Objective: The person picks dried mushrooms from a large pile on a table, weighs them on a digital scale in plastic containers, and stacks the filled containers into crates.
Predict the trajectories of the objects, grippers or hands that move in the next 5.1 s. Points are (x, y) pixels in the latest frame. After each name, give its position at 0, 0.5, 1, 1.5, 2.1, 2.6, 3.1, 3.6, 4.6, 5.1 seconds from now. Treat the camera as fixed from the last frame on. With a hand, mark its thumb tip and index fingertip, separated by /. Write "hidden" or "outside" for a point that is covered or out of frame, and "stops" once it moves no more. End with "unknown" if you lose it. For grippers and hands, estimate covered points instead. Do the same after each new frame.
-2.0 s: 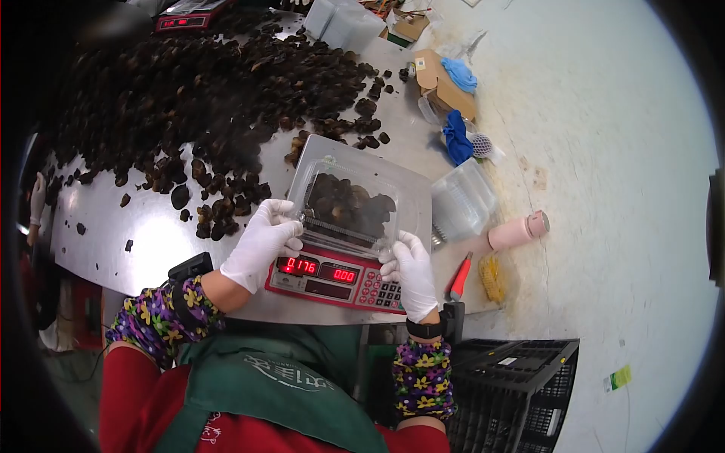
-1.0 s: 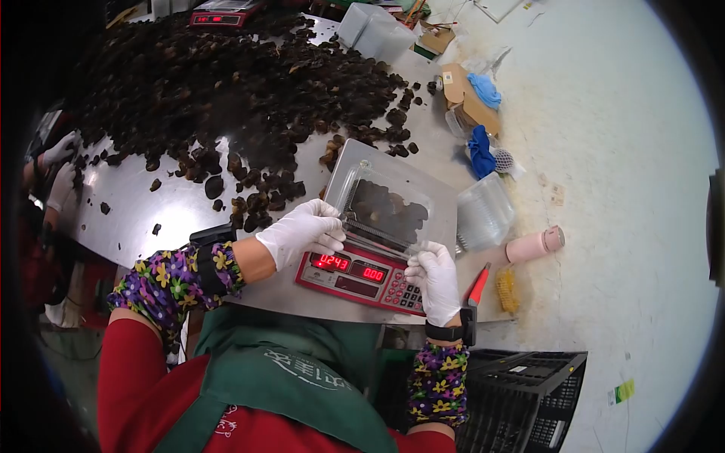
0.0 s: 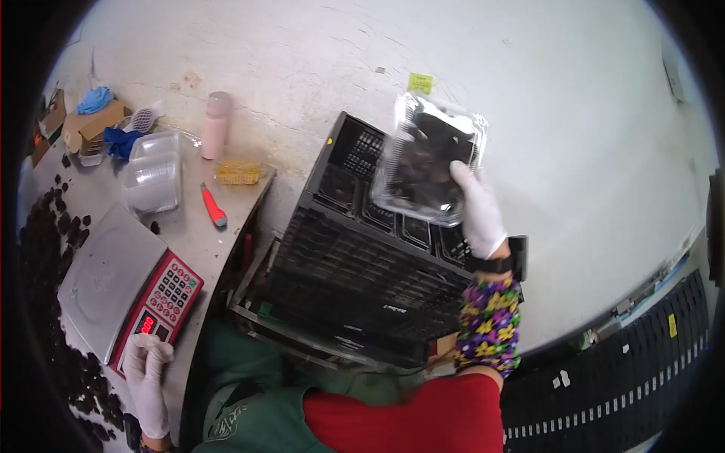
clear plastic clamshell container: (431, 159) (351, 207) hidden hidden hidden hidden hidden hidden hidden hidden
clear plastic clamshell container: hidden hidden hidden (151, 170) (150, 135) (101, 308) stops
handful of dried mushrooms: hidden hidden hidden (105, 397) (105, 397) (104, 396) (106, 382) (99, 381) (107, 325) (107, 325)
left hand: (157, 346)/(156, 345) (142, 351)/(145, 349) (131, 397)/(133, 394) (127, 451)/(127, 448) (120, 425)/(110, 419) (116, 403)/(84, 396) (109, 381)/(100, 376) (107, 392)/(99, 385) (73, 314)/(68, 309) (84, 361)/(72, 352)
right hand: (456, 163)/(448, 148) (369, 212)/(384, 232) (161, 180)/(156, 171) (169, 179)/(171, 174) (153, 143)/(158, 139) (133, 334)/(113, 317) (132, 341)/(116, 330) (135, 328)/(115, 323) stops

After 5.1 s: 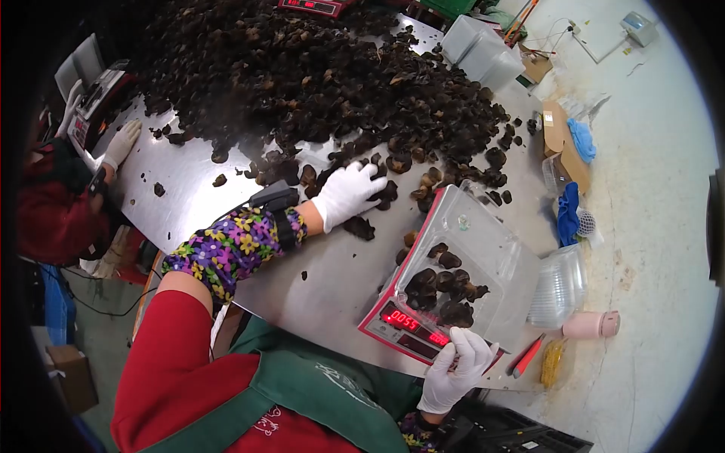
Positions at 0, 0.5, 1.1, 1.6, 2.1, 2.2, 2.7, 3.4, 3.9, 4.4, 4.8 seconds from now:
clear plastic clamshell container: (455, 277) (455, 277) (455, 277) (455, 277) (455, 277) (455, 277) (455, 277) (455, 277) (455, 277) (459, 279) (452, 295)
handful of dried mushrooms: (368, 183) (406, 219) (447, 282) hidden hidden hidden hidden hidden hidden hidden hidden
handful of dried mushrooms: hidden hidden (307, 218) (304, 222) (315, 225) (319, 224) (486, 302) (452, 286) hidden hidden hidden
left hand: (374, 203)/(381, 183) (399, 229)/(417, 220) (421, 254)/(430, 234) (310, 205)/(318, 193) (327, 235)/(332, 220) (329, 228)/(334, 219) (477, 319)/(497, 304) (334, 262)/(339, 256) (364, 290)/(373, 285) (407, 291)/(409, 266) (402, 294)/(403, 287)
right hand: (448, 345)/(452, 331) (456, 349)/(459, 334) (468, 358)/(471, 345) (472, 356)/(477, 344) (468, 353)/(473, 342) (470, 358)/(477, 347) (481, 366)/(491, 357) (489, 361)/(497, 352) (524, 320)/(525, 306) (551, 266)/(532, 254) (472, 351)/(475, 341)

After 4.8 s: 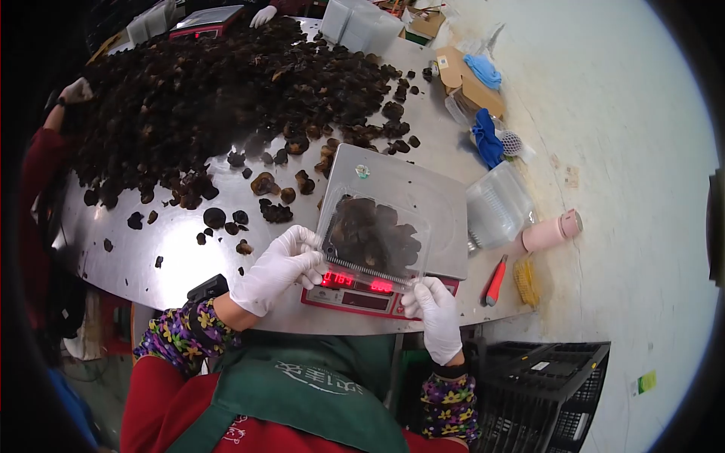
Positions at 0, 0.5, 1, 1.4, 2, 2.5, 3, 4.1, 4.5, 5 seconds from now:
clear plastic clamshell container: (374, 240) (377, 249) (605, 387) (542, 426) hidden hidden hidden hidden hidden hidden
clear plastic clamshell container: hidden hidden hidden hidden hidden (501, 200) (516, 206) (367, 218) (371, 224) (371, 224)
handful of dried mushrooms: hidden hidden hidden hidden hidden hidden (180, 230) (221, 260) (293, 231) (377, 249)
left hand: (317, 250)/(317, 245) (321, 279)/(313, 269) (410, 345)/(422, 324) (395, 320)/(402, 317) (286, 313)/(297, 307) (181, 254)/(159, 227) (181, 230)/(162, 200) (215, 270)/(214, 251) (288, 239)/(285, 211) (382, 271)/(394, 231)
right hand: (415, 286)/(417, 277) (422, 289)/(422, 290) (622, 417)/(633, 398) (547, 452)/outside (509, 226)/(514, 211) (504, 226)/(508, 227) (521, 220)/(522, 216) (375, 287)/(375, 272) (375, 289)/(370, 275) (383, 293)/(378, 281)

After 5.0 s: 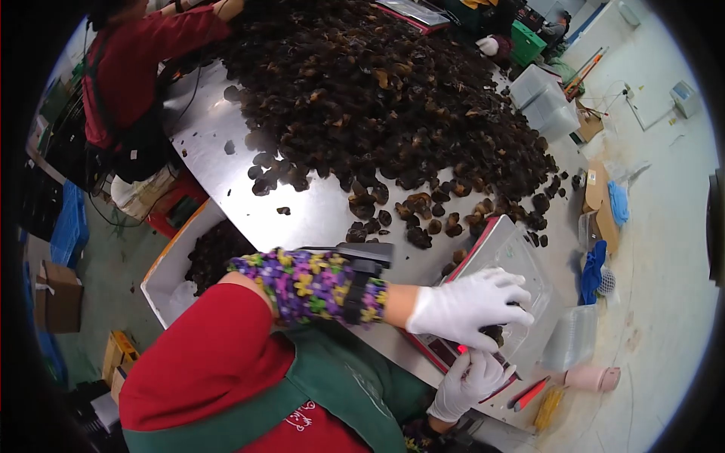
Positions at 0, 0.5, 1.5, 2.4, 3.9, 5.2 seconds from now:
handful of dried mushrooms: (494, 323) (488, 308) (488, 308) (488, 308) (488, 308) hidden
handful of dried mushrooms: hidden (364, 217) (360, 230) (355, 228) (400, 232) (501, 318)
left hand: (494, 344)/(526, 321) (366, 224)/(371, 210) (353, 242)/(363, 215) (350, 235)/(365, 193) (413, 241)/(425, 235) (334, 286)/(344, 280)
right hand: (467, 356)/(472, 345) (487, 363)/(495, 351) (477, 366)/(483, 354) (462, 358)/(469, 345) (485, 327)/(493, 316) (429, 356)/(435, 349)

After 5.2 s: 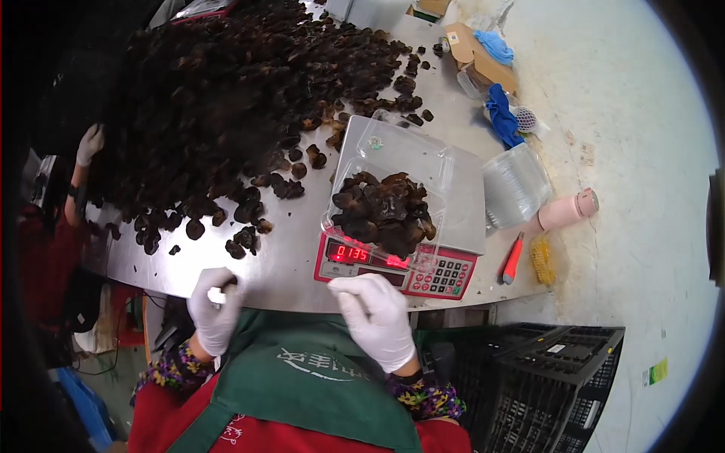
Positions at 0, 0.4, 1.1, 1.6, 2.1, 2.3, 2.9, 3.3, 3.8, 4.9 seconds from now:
handful of dried mushrooms: hidden hidden hidden hidden hidden (264, 225) (255, 228) (259, 227) (288, 187) (385, 215)
left hand: (230, 284)/(229, 274) (182, 289)/(166, 274) (242, 222)/(248, 202) (257, 186)/(266, 165) (373, 225)/(387, 188) (258, 226)/(260, 206) (252, 241)/(248, 217) (270, 231)/(265, 220) (294, 197)/(296, 187) (291, 202)/(296, 188)
right hand: (337, 294)/(336, 283) (396, 289)/(392, 283) (409, 288)/(408, 282) (443, 292)/(442, 288) (442, 287)/(445, 274) (443, 276)/(445, 263) (451, 276)/(449, 265) (454, 280)/(454, 270) (464, 285)/(463, 278) (450, 270)/(452, 260)

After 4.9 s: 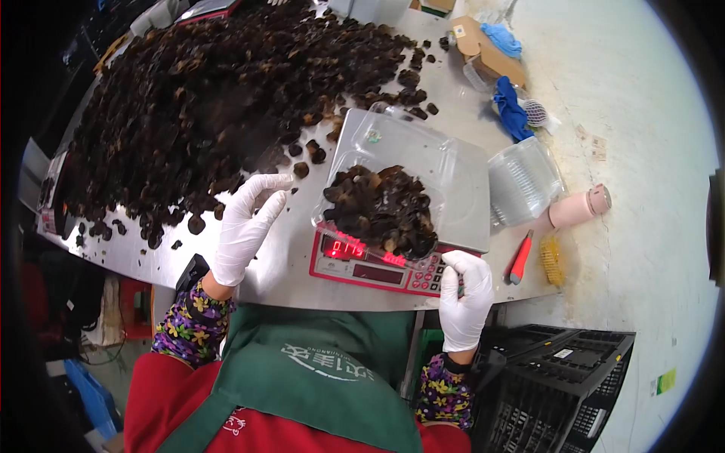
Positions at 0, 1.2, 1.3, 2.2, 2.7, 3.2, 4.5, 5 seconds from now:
clear plastic clamshell container: (385, 202) (387, 199) (386, 198) (391, 189) (396, 188) (394, 181) (430, 218) outside
left hand: (282, 197)/(289, 183) (320, 209)/(326, 190) (327, 211)/(332, 202) (332, 211)/(339, 188) (378, 243)/(363, 164) (363, 204)/(345, 140) (366, 279)/(356, 265) (407, 288)/(406, 286)
right hand: (448, 268)/(449, 258) (416, 259)/(417, 253) (411, 256)/(414, 251) (437, 235)/(436, 225) (470, 169)/(459, 161) (483, 143)/(452, 139) (480, 283)/(475, 257) outside

